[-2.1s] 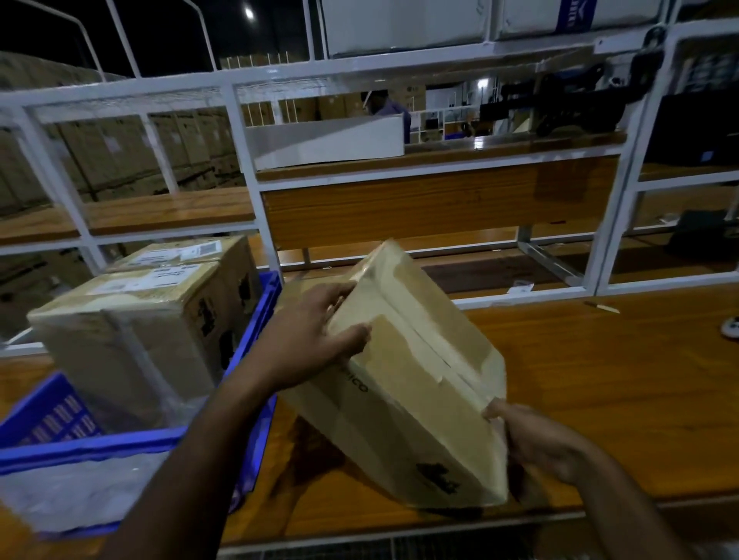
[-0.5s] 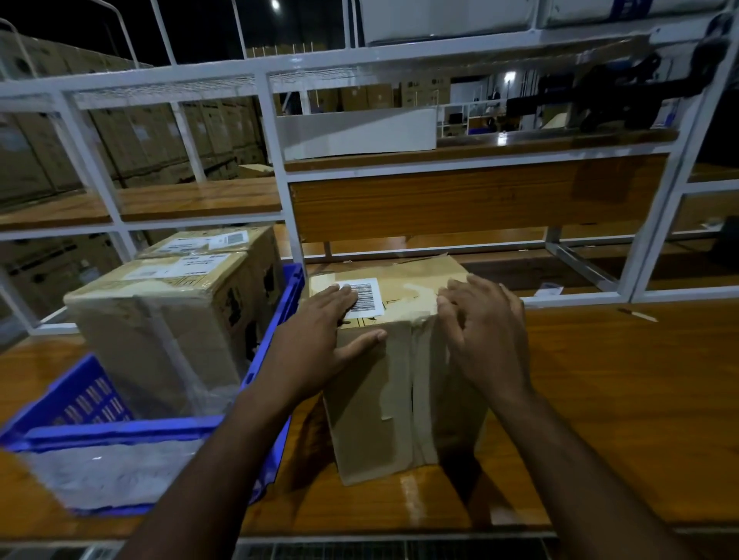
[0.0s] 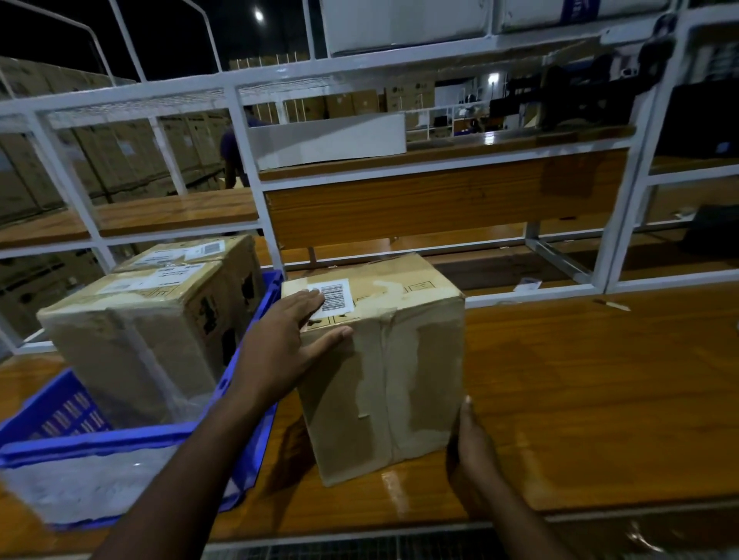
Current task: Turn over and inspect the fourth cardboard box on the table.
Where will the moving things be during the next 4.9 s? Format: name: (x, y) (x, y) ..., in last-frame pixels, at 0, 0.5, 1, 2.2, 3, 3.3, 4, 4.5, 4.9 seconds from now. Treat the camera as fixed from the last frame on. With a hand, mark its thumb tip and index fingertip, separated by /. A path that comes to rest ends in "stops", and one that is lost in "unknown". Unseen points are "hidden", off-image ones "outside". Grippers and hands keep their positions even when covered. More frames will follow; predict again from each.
cardboard box with torn tape marks: (381, 364) (444, 346) (487, 340) (513, 355) (491, 350) (478, 340) (461, 324) (459, 321) (453, 320)
left hand: (346, 330)/(322, 291) (480, 313)/(452, 280) (426, 274)/(414, 284) (434, 314)/(432, 318) (463, 307)/(441, 294) (482, 321)/(448, 295) (461, 325)/(454, 296) (470, 329)/(457, 289) (442, 309)/(421, 280)
right hand: (465, 390)/(433, 405) (539, 371)/(514, 370) (537, 270)/(558, 258) (463, 340)/(447, 307) (567, 309)/(573, 314) (552, 289)/(556, 283) (497, 287)/(494, 294) (493, 287)/(491, 291) (445, 297)/(437, 292)

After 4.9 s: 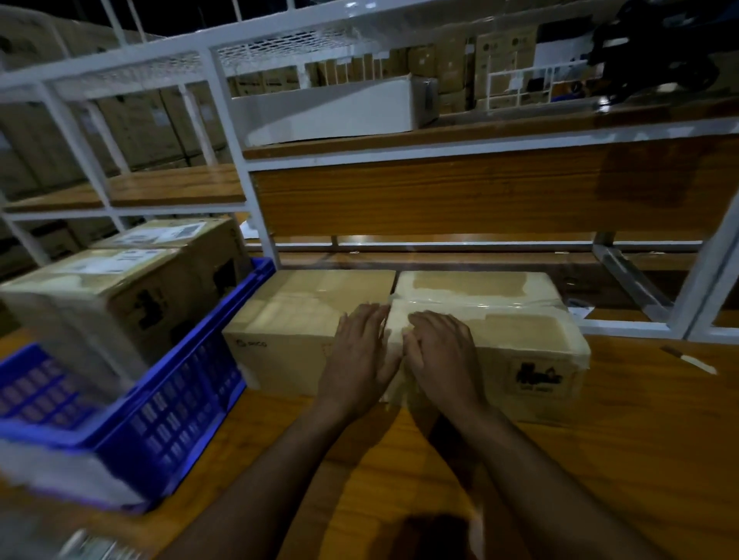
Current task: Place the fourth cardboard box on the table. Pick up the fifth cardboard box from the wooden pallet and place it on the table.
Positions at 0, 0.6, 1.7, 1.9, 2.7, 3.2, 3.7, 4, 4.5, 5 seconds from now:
left hand: (401, 345)/(384, 302) (117, 487)/(100, 447) outside outside outside outside outside outside outside outside
right hand: (407, 330)/(408, 319) (139, 466)/(143, 447) outside outside outside outside outside outside outside outside

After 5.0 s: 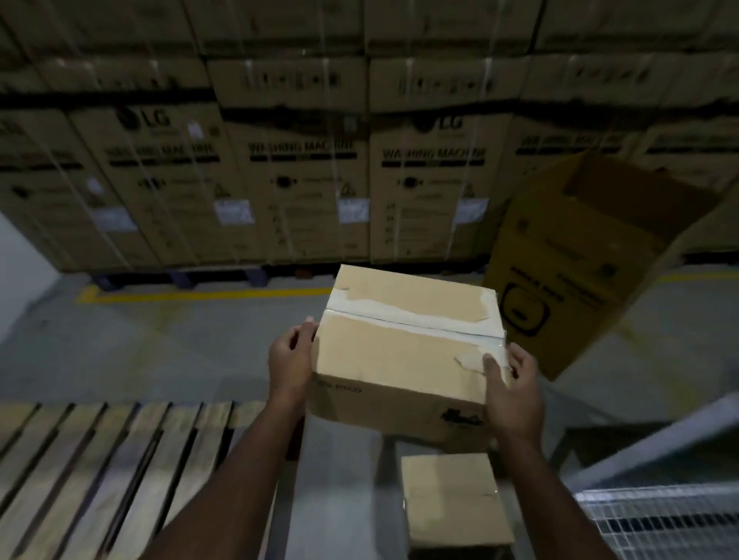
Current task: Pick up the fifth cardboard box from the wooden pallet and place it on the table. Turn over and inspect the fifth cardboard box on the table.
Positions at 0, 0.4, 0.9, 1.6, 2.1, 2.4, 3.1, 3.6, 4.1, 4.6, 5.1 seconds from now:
PICO cardboard box with taped seam: (406, 352) (552, 408) hidden hidden hidden hidden hidden hidden hidden hidden hidden
left hand: (311, 320)/(323, 333) (367, 273)/(394, 319) unknown
right hand: (488, 355)/(506, 345) outside unknown

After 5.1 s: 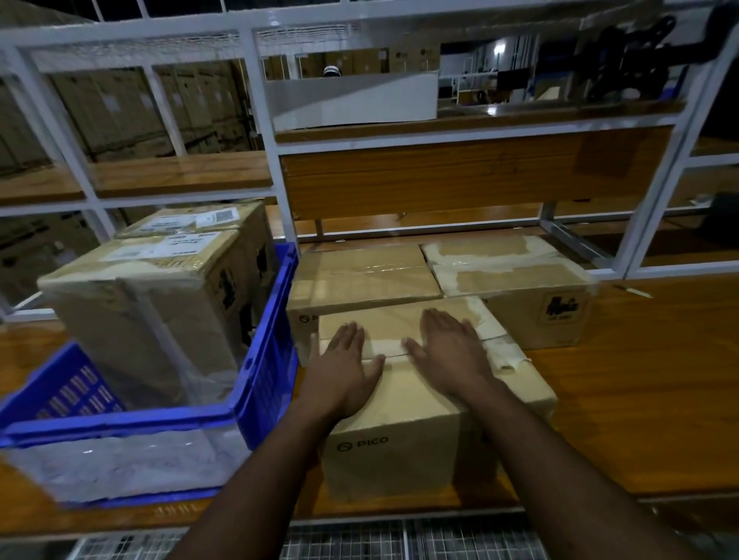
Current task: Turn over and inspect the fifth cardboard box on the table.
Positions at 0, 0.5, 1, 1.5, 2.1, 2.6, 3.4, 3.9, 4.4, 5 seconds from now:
PICO cardboard box with taped seam: (418, 393) (416, 393) (415, 373) (414, 367) (411, 365) (408, 361) (415, 364) (415, 408) (409, 394) (414, 390)
left hand: (379, 351)/(358, 322) (370, 348)/(318, 323) (345, 313)/(291, 285) (359, 318)/(325, 285) (391, 313)/(393, 291) (361, 312)/(341, 282) (364, 324)/(309, 274) (369, 376)/(325, 353) (357, 389)/(337, 390) (394, 360)/(380, 327)
right hand: (407, 337)/(425, 312) (458, 322)/(484, 311) (493, 289)/(554, 265) (471, 310)/(486, 295) (391, 313)/(385, 306) (435, 297)/(447, 308) (455, 294)/(508, 255) (485, 323)/(508, 338) (470, 369)/(476, 383) (398, 360)/(416, 329)

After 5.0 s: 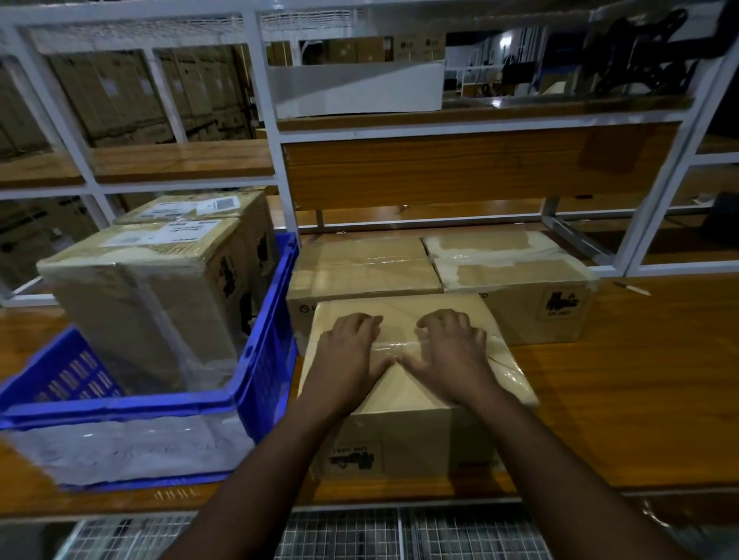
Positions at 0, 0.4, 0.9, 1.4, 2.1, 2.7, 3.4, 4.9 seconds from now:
PICO cardboard box with taped seam: (413, 381) (412, 379) (413, 381) (414, 379) (406, 376) (408, 381) (406, 386) (424, 348)
left hand: (394, 351)/(380, 318) (389, 344)/(372, 314) (377, 335)/(323, 304) (358, 348)/(296, 313) (332, 322)/(305, 294) (386, 333)/(380, 296) (366, 332)/(345, 296) (370, 294)/(369, 257)
right hand: (398, 351)/(416, 321) (395, 338)/(412, 309) (441, 321)/(476, 306) (461, 328)/(517, 297) (484, 309)/(495, 294) (403, 323)/(408, 325) (440, 311)/(441, 303) (382, 303)/(411, 259)

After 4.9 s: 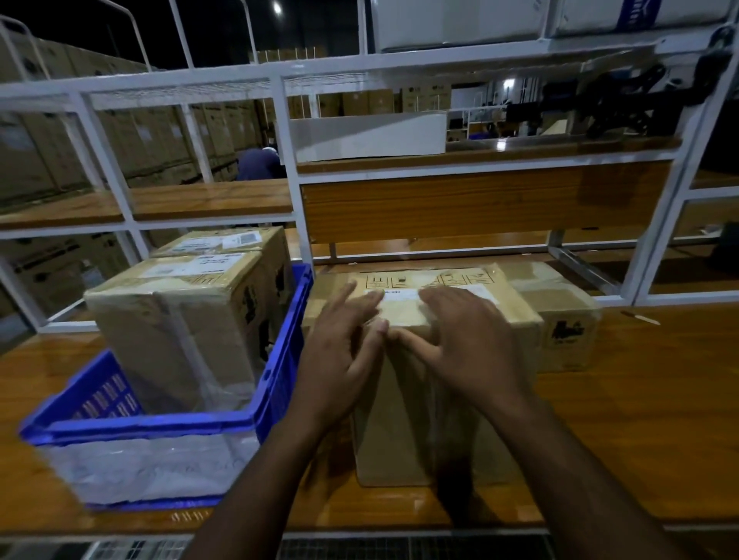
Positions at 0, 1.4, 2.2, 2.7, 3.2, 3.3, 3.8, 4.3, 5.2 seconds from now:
PICO cardboard box with taped seam: (430, 369) (430, 371) (473, 327) (438, 374) (429, 410) (424, 405) (425, 401) (473, 372) (608, 290)
left hand: (380, 320)/(379, 287) (399, 442)/(373, 423) (381, 359)/(359, 314) (394, 352)/(314, 271) (397, 382)/(388, 318) (394, 373)/(386, 321) (395, 368)/(374, 313) (356, 422)/(321, 411) (560, 364)/(507, 316)
right hand: (391, 328)/(417, 289) (479, 449)/(492, 422) (589, 276)/(581, 249) (520, 290)/(526, 254) (432, 342)/(430, 325) (400, 369)/(414, 327) (402, 375)/(413, 324) (497, 332)/(522, 289) (714, 281)/(713, 265)

